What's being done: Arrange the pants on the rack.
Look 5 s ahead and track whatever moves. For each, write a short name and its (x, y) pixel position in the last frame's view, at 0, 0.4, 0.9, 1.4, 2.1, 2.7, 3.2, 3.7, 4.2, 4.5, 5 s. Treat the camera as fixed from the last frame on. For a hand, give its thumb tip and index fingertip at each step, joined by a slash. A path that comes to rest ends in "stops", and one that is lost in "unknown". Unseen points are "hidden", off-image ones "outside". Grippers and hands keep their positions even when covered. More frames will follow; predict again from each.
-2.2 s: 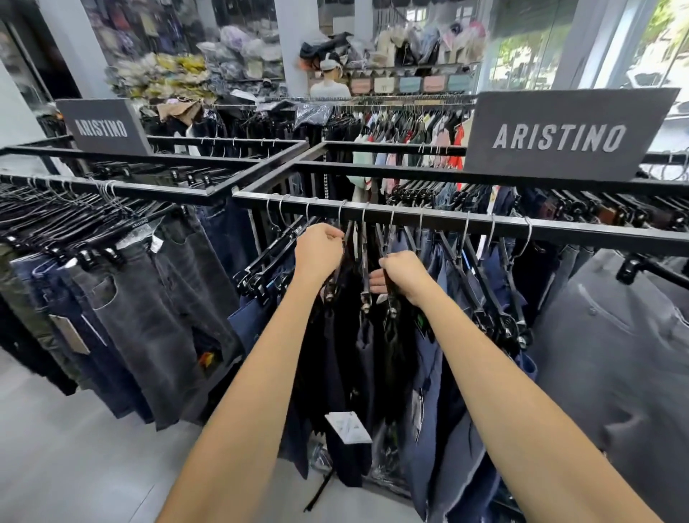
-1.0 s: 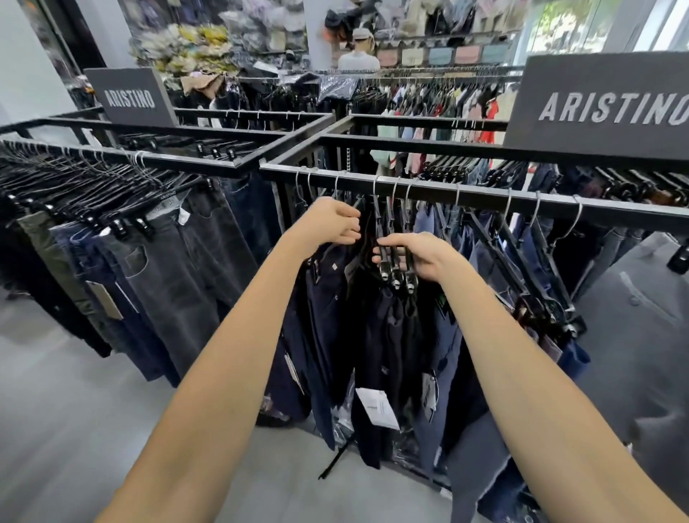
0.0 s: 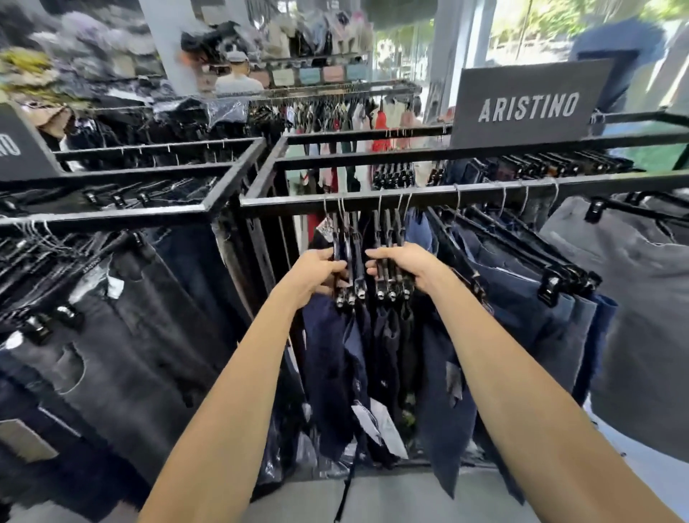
slate blue shorts with green label: (444, 383) (444, 383) (466, 380) (459, 370) (484, 367) (566, 386) (606, 369) (512, 417) (297, 454) (285, 438) (283, 412)
steel blue shorts: (511, 329) (511, 329) (534, 374) (535, 364) (568, 355) hidden hidden hidden hidden hidden (286, 438)
light blue-grey shorts: (574, 345) (574, 345) (573, 358) (571, 371) (608, 368) hidden hidden hidden hidden hidden (304, 451)
royal blue shorts: (595, 345) (595, 345) (595, 358) (594, 370) (631, 356) hidden hidden hidden hidden hidden (326, 444)
black shorts: (409, 361) (417, 363) (444, 305) stops
black shorts: (393, 361) (396, 362) (414, 317) stops
black shorts with white tag: (379, 367) (382, 366) (410, 335) (410, 335) (410, 335) (410, 335) hidden hidden hidden hidden hidden
navy shorts: (355, 361) (358, 359) (363, 333) (363, 333) (363, 333) hidden hidden hidden hidden hidden hidden
dark navy shorts with logo: (339, 367) (345, 364) (343, 340) (343, 340) (343, 340) hidden hidden hidden hidden hidden hidden
indigo navy shorts: (322, 361) (334, 363) (341, 340) (341, 340) (341, 340) hidden hidden hidden hidden hidden hidden
left hand: (344, 265)/(352, 260) (366, 241)/(330, 245) (470, 218)/(437, 213) (496, 234)/(487, 245) (509, 216)/(514, 235) (550, 229)/(565, 230) (626, 187)/(659, 180) (403, 119)/(435, 118) (143, 293)/(146, 303) (204, 280)/(198, 289) (290, 237)/(309, 263)
right hand: (360, 252)/(372, 258) (367, 246)/(380, 260) (474, 207)/(472, 220) (511, 228)/(514, 245) (534, 245)/(521, 244) (669, 294)/(634, 281) outside (606, 217)/(600, 208) (256, 348)/(261, 340) (215, 371)/(246, 358) (268, 294)/(280, 295)

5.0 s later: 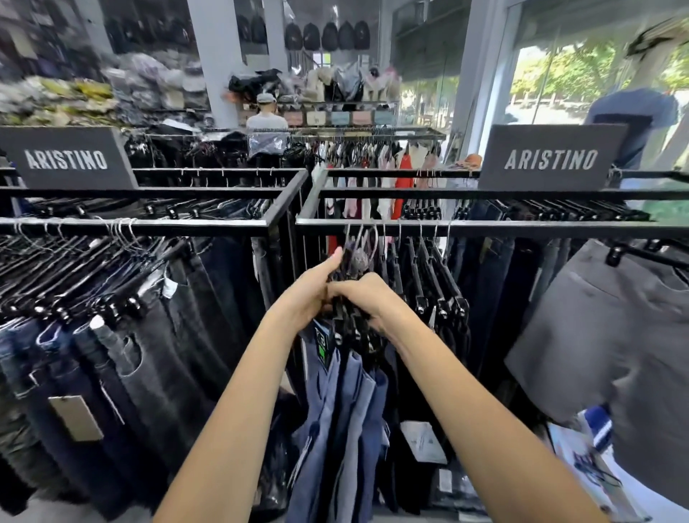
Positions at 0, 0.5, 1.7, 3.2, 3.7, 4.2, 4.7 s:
slate blue shorts with green label: (310, 421) (304, 368) (306, 351) hidden hidden hidden hidden
steel blue shorts: (328, 431) (324, 379) (319, 351) hidden hidden hidden hidden
light blue-grey shorts: (352, 437) (343, 379) (331, 353) hidden hidden hidden hidden
royal blue shorts: (372, 431) (368, 386) (348, 364) hidden hidden hidden hidden
black shorts: (473, 327) (473, 327) (473, 327) (588, 347) outside outside outside
black shorts: (444, 336) (444, 336) (444, 336) (521, 353) (656, 370) (679, 363) (665, 364)
left hand: (343, 252)/(354, 277) (340, 235)/(348, 259) (338, 238)/(328, 242) (534, 286)/(522, 244) (648, 290)/(630, 244) (672, 254)/(640, 244) (654, 244)/(641, 255)
right hand: (324, 298)/(330, 302) (318, 263)/(330, 265) (351, 241)/(360, 255) (569, 267)/(560, 243) (659, 272)/(639, 248) (685, 278)/(661, 252) (670, 275)/(652, 262)

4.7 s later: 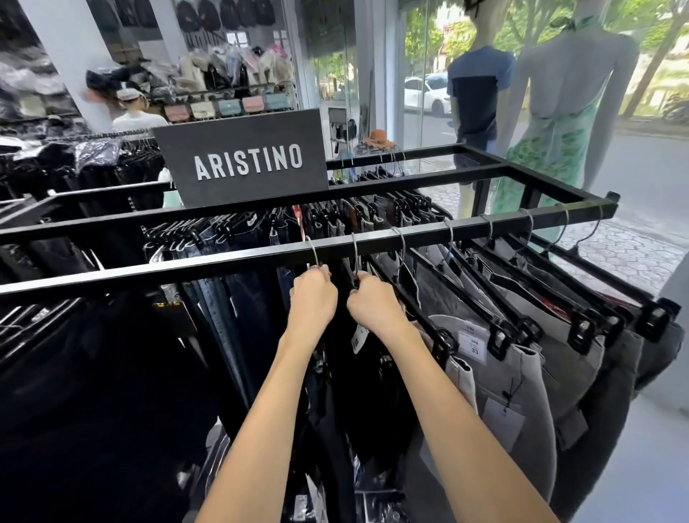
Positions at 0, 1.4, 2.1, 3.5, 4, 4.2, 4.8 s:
black shorts: (371, 399) (370, 402) (379, 401) (399, 412) stops
black shorts: (323, 421) (322, 422) (335, 421) (360, 456) stops
light grey shorts: (447, 404) (447, 404) (464, 408) (436, 441) stops
left hand: (320, 266)/(327, 276) (314, 284)/(315, 285) (328, 278)/(310, 281) (367, 295)/(368, 302) stops
right hand: (357, 296)/(356, 278) (355, 282)/(353, 275) (381, 268)/(381, 267) (404, 292)/(407, 284) stops

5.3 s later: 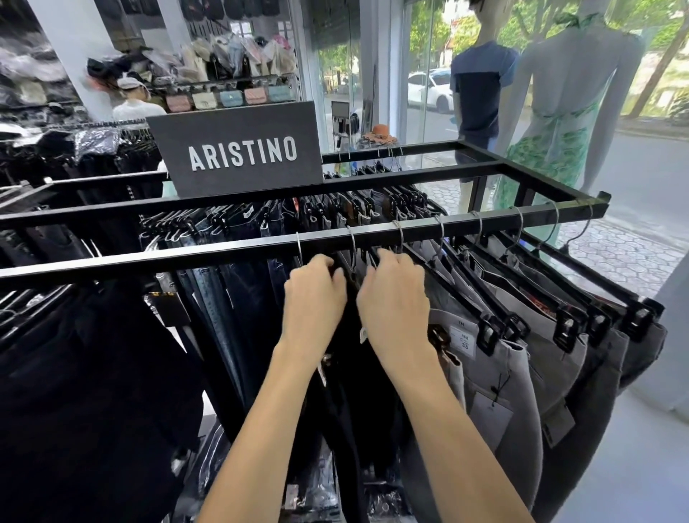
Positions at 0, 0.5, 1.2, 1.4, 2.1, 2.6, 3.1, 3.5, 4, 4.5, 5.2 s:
black shorts: (339, 431) (392, 385) stops
black shorts with white tag: hidden (13, 448) outside outside (31, 451) (162, 445) (280, 444) (282, 442) (285, 441) (275, 441) (301, 417)
navy shorts: hidden hidden (41, 481) (44, 468) (87, 436) (185, 428) (256, 417) (259, 420) (264, 422) (252, 422) (285, 363)
dark navy shorts with logo: hidden hidden (39, 423) (39, 423) (39, 423) (39, 423) (39, 423) (39, 423) (39, 423) (39, 423) (28, 458)
light grey shorts: (431, 415) (467, 428) (467, 428) (467, 428) (467, 428) (467, 428) (467, 428) (467, 428) (467, 428) (467, 428) hidden
left hand: (337, 268)/(332, 263) (189, 299)/(200, 300) outside outside (22, 323)/(24, 306) (151, 310)/(161, 297) (228, 299)/(235, 290) (241, 303)/(248, 293) (240, 311)/(232, 285) (217, 293)/(200, 273) outside
right hand: (376, 268)/(383, 254) (223, 294)/(221, 284) outside/(43, 309) outside/(40, 310) (40, 319)/(65, 294) (159, 309)/(174, 286) (246, 302)/(249, 283) (257, 304)/(262, 287) (251, 306)/(263, 287) (246, 284)/(261, 272) outside/(24, 311)

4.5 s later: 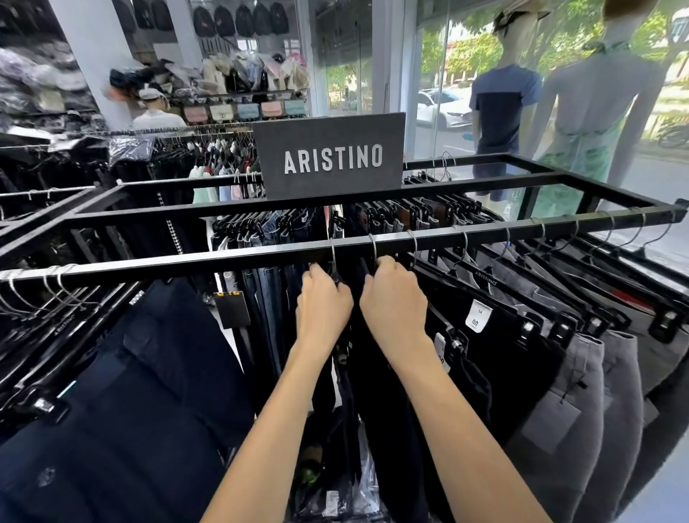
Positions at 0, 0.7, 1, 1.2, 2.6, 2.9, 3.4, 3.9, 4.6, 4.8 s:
black shorts with white tag: (393, 426) (414, 405) stops
navy shorts: (339, 415) (364, 363) stops
dark navy shorts with logo: (135, 415) (146, 444) (90, 461) (101, 453) (242, 431) (294, 439) (315, 437) stops
indigo navy shorts: hidden hidden hidden (103, 461) (222, 435) (259, 441) (276, 445) (274, 453) (279, 447) (278, 449)
left hand: (337, 285)/(314, 267) (83, 339)/(95, 324) (47, 343)/(66, 320) (65, 346)/(68, 338) (210, 308)/(217, 308) (238, 305)/(239, 303) (258, 306)/(258, 303) (265, 311)/(259, 301) stops
right hand: (371, 276)/(380, 266) (132, 313)/(158, 299) (86, 326)/(123, 308) (65, 328)/(118, 305) (241, 286)/(242, 299) (275, 291)/(280, 289) (297, 301)/(300, 301) (300, 301)/(302, 296) (304, 298)/(307, 287) (305, 298)/(307, 287)

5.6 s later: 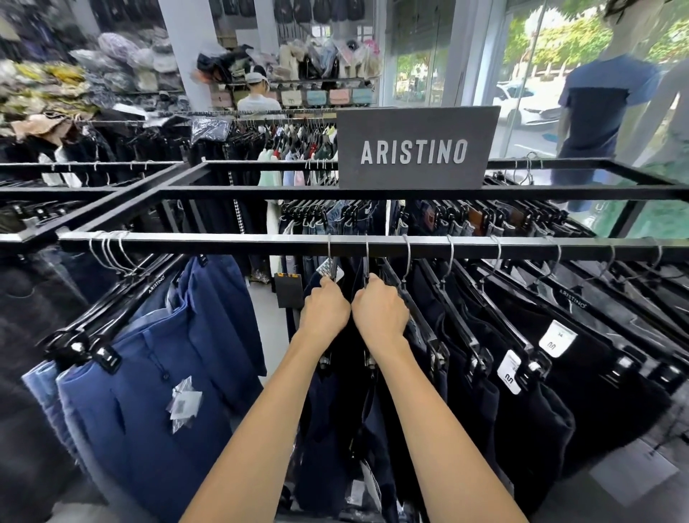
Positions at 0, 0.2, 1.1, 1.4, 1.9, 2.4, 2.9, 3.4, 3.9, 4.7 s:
slate blue shorts with green label: (41, 394) (41, 394) (20, 417) (56, 314) (51, 402) (51, 402) (51, 402) (51, 402) (51, 402) (57, 465)
steel blue shorts: hidden hidden (133, 440) (146, 408) (166, 362) (166, 362) (166, 362) (166, 362) (166, 362) (173, 391)
light blue-grey shorts: (73, 425) (73, 425) (73, 425) (71, 443) (138, 394) (215, 409) (243, 415) (237, 419) (236, 427) (165, 432)
royal blue shorts: (167, 388) (167, 388) (152, 411) (164, 409) (198, 398) (267, 415) (287, 417) (279, 421) (274, 431) (215, 474)
indigo navy shorts: (325, 437) (334, 436) (362, 376) stops
left hand: (334, 298)/(326, 290) (336, 291)/(320, 285) (108, 285)/(118, 281) (125, 285)/(135, 287) (173, 279)/(173, 270) (242, 290)/(244, 283) (263, 294)/(265, 282) (268, 292)/(264, 286) (263, 293)/(262, 295) (130, 262)/(143, 262)
right hand: (371, 289)/(373, 281) (356, 299)/(372, 298) (126, 294)/(155, 283) (151, 291)/(158, 296) (190, 278)/(204, 276) (270, 289)/(279, 285) (295, 292)/(301, 286) (290, 291)/(295, 293) (290, 295)/(296, 294) (183, 252)/(198, 250)

